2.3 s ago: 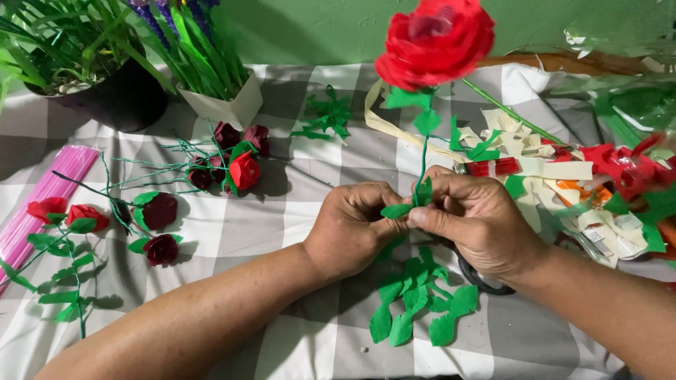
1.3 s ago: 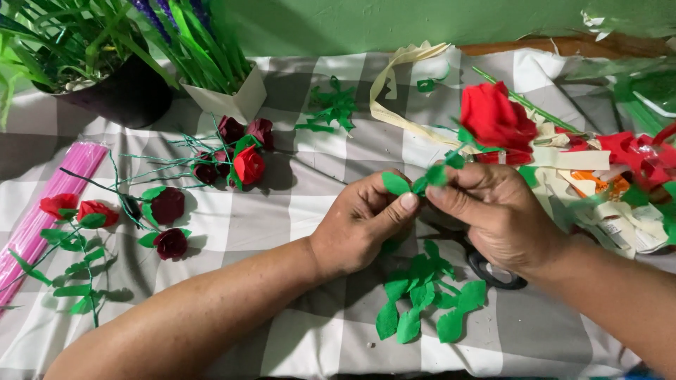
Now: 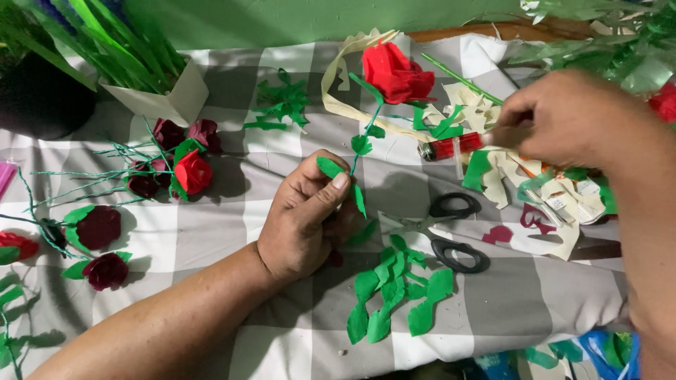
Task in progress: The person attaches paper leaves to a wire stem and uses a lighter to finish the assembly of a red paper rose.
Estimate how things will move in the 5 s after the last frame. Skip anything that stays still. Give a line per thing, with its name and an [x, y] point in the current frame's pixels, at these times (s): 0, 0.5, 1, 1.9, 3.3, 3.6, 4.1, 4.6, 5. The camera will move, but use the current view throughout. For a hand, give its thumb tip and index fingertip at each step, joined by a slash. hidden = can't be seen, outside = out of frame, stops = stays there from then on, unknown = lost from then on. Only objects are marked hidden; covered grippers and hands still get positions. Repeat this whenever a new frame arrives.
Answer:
red paper rose with wire stem and green leaves: [377, 113] [392, 119] [380, 111] [384, 112] [398, 121] [393, 119] [388, 118] [383, 111] [381, 108]
red lighter: [451, 147] [451, 147] [451, 147] [451, 147] [451, 147] [451, 147] [450, 127] [439, 162] [434, 175]
translucent glue stick: [457, 158] [411, 159] [389, 164] [388, 166] [389, 193] [392, 191] [382, 192] [383, 183] [383, 183]
left hand: [345, 179]/[340, 192] [355, 183]/[364, 177] [353, 180]/[354, 190] [352, 184]/[351, 192] [357, 190]/[360, 202] [354, 189]/[359, 200] [351, 189]/[355, 199] [349, 182]/[353, 192] [349, 180]/[358, 187]
right hand: [483, 143]/[506, 144] [414, 176]/[415, 175] [386, 180]/[391, 187] [382, 184]/[385, 187] [517, 58]/[520, 54] [492, 79]/[495, 86] [449, 132]/[461, 145] [433, 138]/[440, 165] [432, 150]/[421, 159]

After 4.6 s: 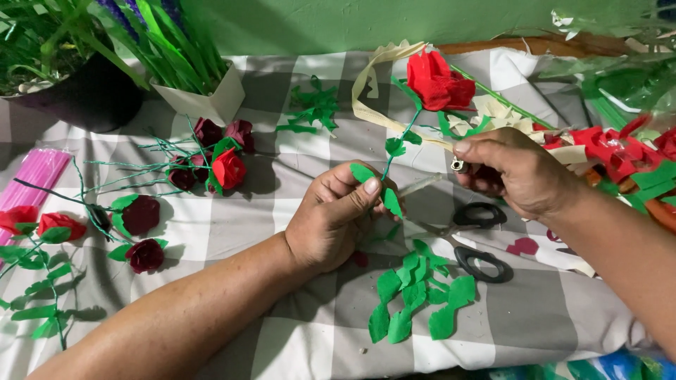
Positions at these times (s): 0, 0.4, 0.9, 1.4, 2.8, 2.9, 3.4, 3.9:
red paper rose with wire stem and green leaves: [414, 118] [411, 116] [412, 118] [415, 119] [416, 123] [416, 122] [401, 114] [389, 98]
red lighter: [472, 169] [463, 182] [462, 187] [461, 188] [463, 186] [461, 189] [465, 151] [441, 148]
left hand: [377, 185]/[380, 196] [376, 184]/[384, 191] [375, 184]/[378, 193] [375, 183]/[376, 191] [376, 181]/[376, 191] [376, 181]/[376, 192] [373, 182]/[374, 194] [376, 171]/[370, 187]
right hand: [459, 148]/[465, 174] [458, 160]/[445, 168] [465, 161]/[443, 169] [452, 167]/[441, 192] [451, 173]/[450, 202] [453, 173]/[452, 201] [455, 145]/[460, 156] [409, 191]/[404, 181]

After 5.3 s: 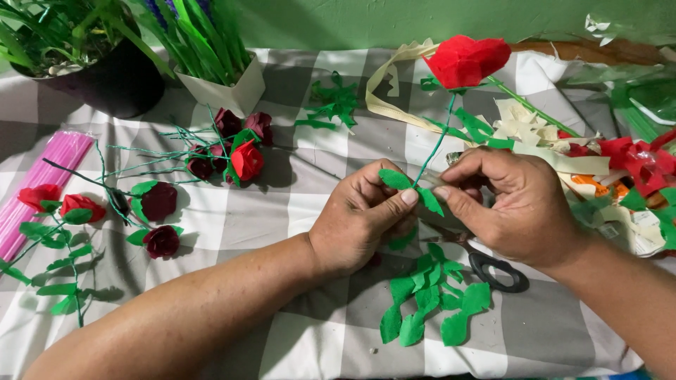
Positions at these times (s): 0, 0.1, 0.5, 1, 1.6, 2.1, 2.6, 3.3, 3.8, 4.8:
red paper rose with wire stem and green leaves: [448, 114] [447, 113] [471, 119] [486, 128] [480, 125] [468, 122] [437, 112] [442, 106] [449, 111] [449, 104]
translucent glue stick: [435, 189] [434, 189] [433, 182] [428, 181] [428, 184] [434, 206] [525, 154] [499, 171] [499, 164] [499, 164]
left hand: [415, 194]/[399, 198] [415, 194]/[402, 198] [411, 189]/[407, 205] [413, 195]/[413, 208] [411, 192]/[395, 201] [409, 189]/[391, 201] [397, 182]/[389, 193] [396, 183]/[388, 191] [398, 185]/[391, 191] [405, 192]/[398, 164]
right hand: [440, 192]/[443, 184] [441, 194]/[445, 184] [443, 192]/[440, 183] [437, 187]/[439, 179] [439, 186]/[436, 181] [454, 212]/[443, 208] [523, 165]/[533, 168] [494, 170]/[534, 195] [518, 157]/[539, 175] [439, 195]/[423, 188]

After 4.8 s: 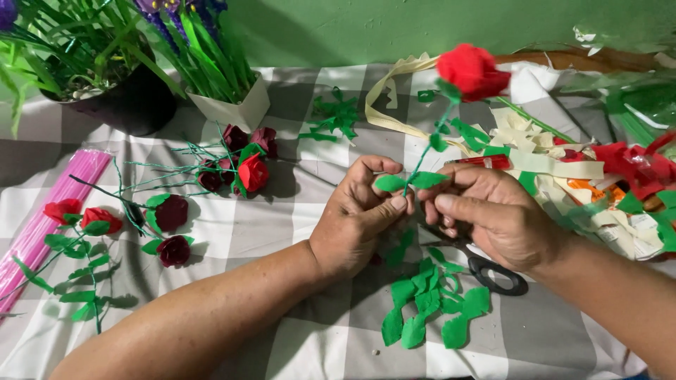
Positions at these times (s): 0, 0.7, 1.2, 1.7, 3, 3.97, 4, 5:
red paper rose with wire stem and green leaves: [446, 114] [486, 135] [479, 128] [484, 135] [487, 152] [509, 170] [509, 170] [447, 151]
left hand: [406, 200]/[399, 173] [413, 208]/[405, 189] [409, 203]/[397, 183] [410, 205]/[395, 185] [415, 207]/[392, 195] [420, 213]/[391, 209] [420, 213]/[391, 210] [429, 229]/[409, 223]
right hand: [440, 202]/[424, 195] [428, 200]/[420, 203] [444, 204]/[459, 179] [429, 200]/[440, 196] [421, 214]/[416, 205] [429, 208]/[421, 214] [428, 209]/[422, 215] [422, 222]/[412, 213]

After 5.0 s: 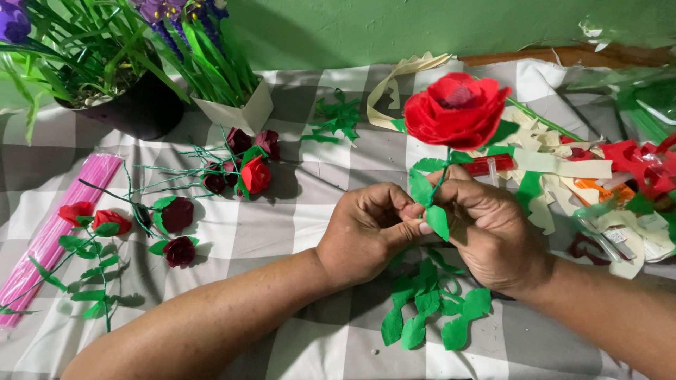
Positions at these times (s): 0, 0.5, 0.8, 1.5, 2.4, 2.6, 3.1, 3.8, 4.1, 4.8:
red paper rose with wire stem and green leaves: [448, 150] [439, 162] [440, 162] [442, 142] [450, 151] [459, 159] [455, 156] [461, 160] [445, 147] [432, 148]
left hand: [431, 228]/[411, 222] [430, 227]/[407, 225] [431, 225]/[408, 225] [428, 219]/[410, 218] [429, 219]/[404, 225] [429, 214]/[408, 223] [435, 219]/[414, 219] [435, 223]/[413, 224] [434, 216]/[409, 221] [411, 204]/[404, 175]
right hand: [423, 221]/[413, 213] [425, 215]/[412, 216] [426, 216]/[415, 212] [442, 193]/[441, 192] [432, 207]/[449, 188] [422, 214]/[434, 202] [423, 208]/[419, 202] [427, 207]/[426, 206] [417, 212]/[413, 206] [438, 209]/[429, 203]

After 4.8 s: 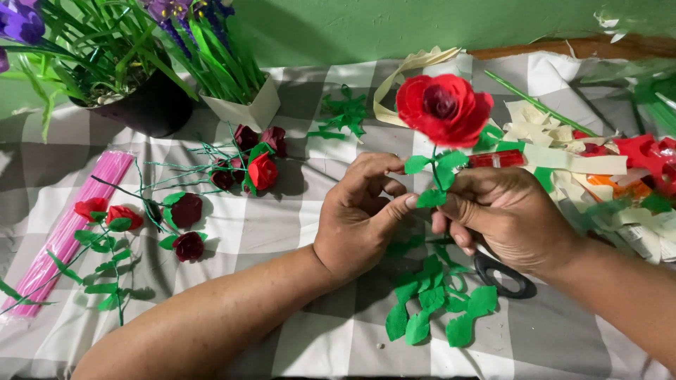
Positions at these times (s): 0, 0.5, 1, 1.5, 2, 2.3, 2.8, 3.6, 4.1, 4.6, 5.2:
red paper rose with wire stem and green leaves: [436, 142] [418, 157] [437, 142] [455, 148] [499, 147] [496, 140] [489, 140] [454, 112] [497, 144] [431, 107] [465, 100]
left hand: [414, 200]/[407, 171] [424, 212]/[419, 201] [419, 207]/[418, 202] [420, 210]/[419, 197] [434, 218]/[434, 191] [436, 219]/[423, 223] [432, 218]/[416, 223] [426, 211]/[413, 217] [433, 224]/[416, 226] [422, 207]/[413, 211] [422, 215]/[424, 212]
right hand: [442, 205]/[433, 200] [434, 211]/[431, 216] [447, 204]/[439, 205] [452, 203]/[444, 188] [449, 192]/[441, 181] [450, 199]/[472, 191] [463, 184]/[461, 183] [457, 189]/[444, 183] [453, 188]/[473, 203] [453, 171]/[449, 179] [436, 193]/[448, 199]

